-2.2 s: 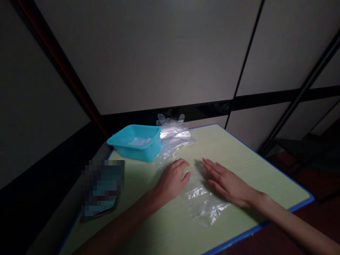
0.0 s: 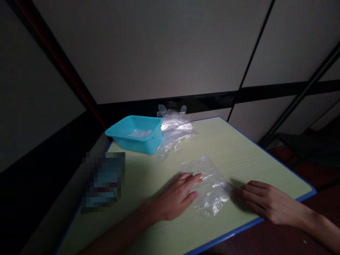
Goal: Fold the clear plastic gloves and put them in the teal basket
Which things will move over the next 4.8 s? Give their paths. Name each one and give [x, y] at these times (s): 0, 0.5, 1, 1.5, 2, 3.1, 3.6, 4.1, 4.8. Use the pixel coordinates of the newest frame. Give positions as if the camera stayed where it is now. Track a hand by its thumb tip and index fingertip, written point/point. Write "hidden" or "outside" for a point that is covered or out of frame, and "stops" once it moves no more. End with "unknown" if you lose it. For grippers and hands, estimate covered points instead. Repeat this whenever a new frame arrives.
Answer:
clear plastic glove: [207, 186] [205, 186] [205, 186] [203, 180] [200, 177] [195, 170] [193, 170] [200, 166] [195, 169]
left hand: [198, 195]/[207, 180] [193, 189]/[201, 179] [193, 188]/[200, 178] [180, 173]/[183, 170] [180, 174]/[182, 168] [182, 179]/[179, 161] [179, 170]/[179, 161] [202, 170]/[202, 157] [198, 178]/[188, 159]
right hand: [248, 204]/[236, 204] [244, 200]/[226, 194] [232, 191]/[219, 190] [224, 182]/[213, 179] [215, 168]/[213, 172] [211, 162]/[207, 155] [200, 176]/[197, 156] [202, 173]/[198, 156] [203, 171]/[199, 156]

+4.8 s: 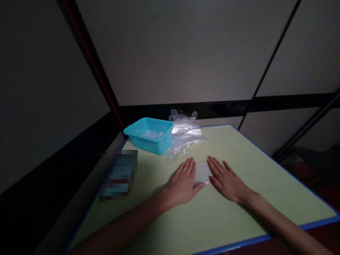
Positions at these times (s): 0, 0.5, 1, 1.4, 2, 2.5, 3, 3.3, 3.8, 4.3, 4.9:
clear plastic glove: [202, 174] [204, 180] [204, 181] [203, 180] [201, 179] [202, 180] [202, 180] [201, 180] [207, 186] [205, 176] [198, 176]
left hand: [206, 183]/[196, 163] [181, 178]/[183, 159] [206, 223]/[218, 199] [207, 229]/[218, 198] [207, 232]/[219, 201] [208, 230]/[217, 197] [209, 230]/[217, 198] [211, 230]/[217, 198] [198, 202]/[207, 194] [196, 184]/[189, 161] [196, 181]/[188, 157]
right hand: [211, 177]/[207, 162] [225, 171]/[217, 162] [236, 205]/[227, 204] [229, 199]/[230, 203] [226, 193]/[226, 196] [231, 197]/[225, 197] [231, 199]/[230, 201] [225, 198]/[221, 196] [227, 198]/[215, 195] [205, 168]/[205, 166] [199, 193]/[193, 169]

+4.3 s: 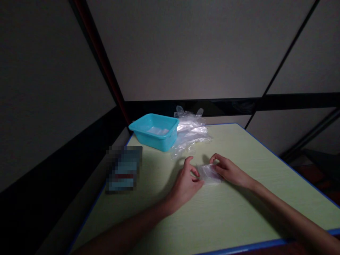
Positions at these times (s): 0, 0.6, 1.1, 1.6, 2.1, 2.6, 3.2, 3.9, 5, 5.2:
clear plastic glove: [209, 174] [203, 174] [203, 176] [206, 176] [207, 176] [207, 176] [203, 167] [178, 120] [154, 134] [154, 130]
left hand: [200, 182]/[194, 158] [200, 179]/[192, 154] [197, 181]/[200, 166] [208, 199]/[209, 174] [207, 200]/[210, 175] [204, 201]/[206, 170] [197, 167]/[199, 168] [162, 151]/[165, 136] [160, 156]/[163, 139] [159, 155]/[163, 138]
right hand: [211, 166]/[211, 165] [204, 191]/[198, 167] [205, 196]/[199, 166] [208, 198]/[203, 169] [208, 198]/[202, 169] [220, 183]/[213, 184] [206, 163]/[208, 149] [180, 122]/[185, 119] [161, 130]/[151, 134] [162, 120]/[157, 124]

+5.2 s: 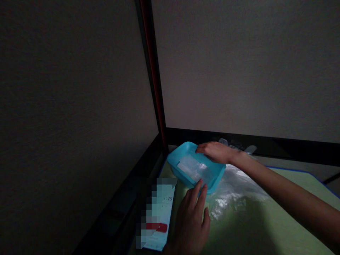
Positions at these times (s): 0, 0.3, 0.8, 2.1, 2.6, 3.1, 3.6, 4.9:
clear plastic glove: hidden hidden [239, 178] outside outside [287, 248] outside outside
left hand: [201, 209]/[207, 186] [203, 210]/[209, 194] [210, 214]/[219, 206] [228, 242]/[232, 222] [286, 234]/[278, 222] [277, 200]/[268, 201] [300, 210]/[296, 202] outside
right hand: [205, 155]/[198, 158] [235, 172]/[234, 167] [247, 168]/[247, 172] outside outside outside unknown

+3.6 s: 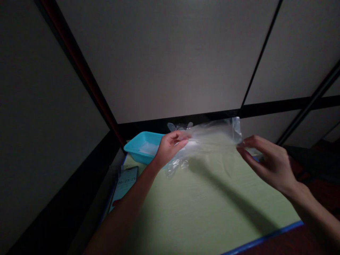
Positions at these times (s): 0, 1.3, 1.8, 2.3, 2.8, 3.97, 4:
clear plastic glove: [211, 140] [209, 198] [212, 202] [206, 199] [209, 198] [216, 202] [216, 201]
left hand: [188, 141]/[188, 139] [203, 210]/[198, 185] [195, 222]/[204, 206] [188, 218]/[194, 201] outside/[215, 221] [198, 227]/[196, 197] [198, 227]/[196, 197]
right hand: [239, 152]/[238, 152] [218, 184]/[214, 167] outside/[220, 243] [223, 207]/[224, 214] [213, 254]/[204, 212] [212, 165]/[211, 167] [213, 166]/[211, 168]

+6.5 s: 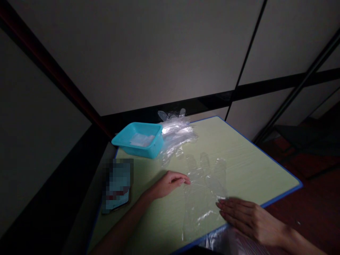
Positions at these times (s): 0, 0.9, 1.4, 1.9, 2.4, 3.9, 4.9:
clear plastic glove: [205, 195] [206, 171] [206, 173] [208, 173] [210, 172] [208, 172] [205, 188]
left hand: [186, 180]/[191, 183] [187, 171]/[190, 174] [188, 176]/[188, 168] [188, 172]/[187, 164] [209, 189]/[206, 168] [191, 182]/[196, 181] [203, 161]/[203, 156]
right hand: [235, 227]/[218, 217] [223, 171]/[221, 175] [222, 174]/[226, 169] [230, 178]/[229, 169] [212, 204]/[214, 175] [231, 185]/[226, 188] [232, 196]/[236, 202]

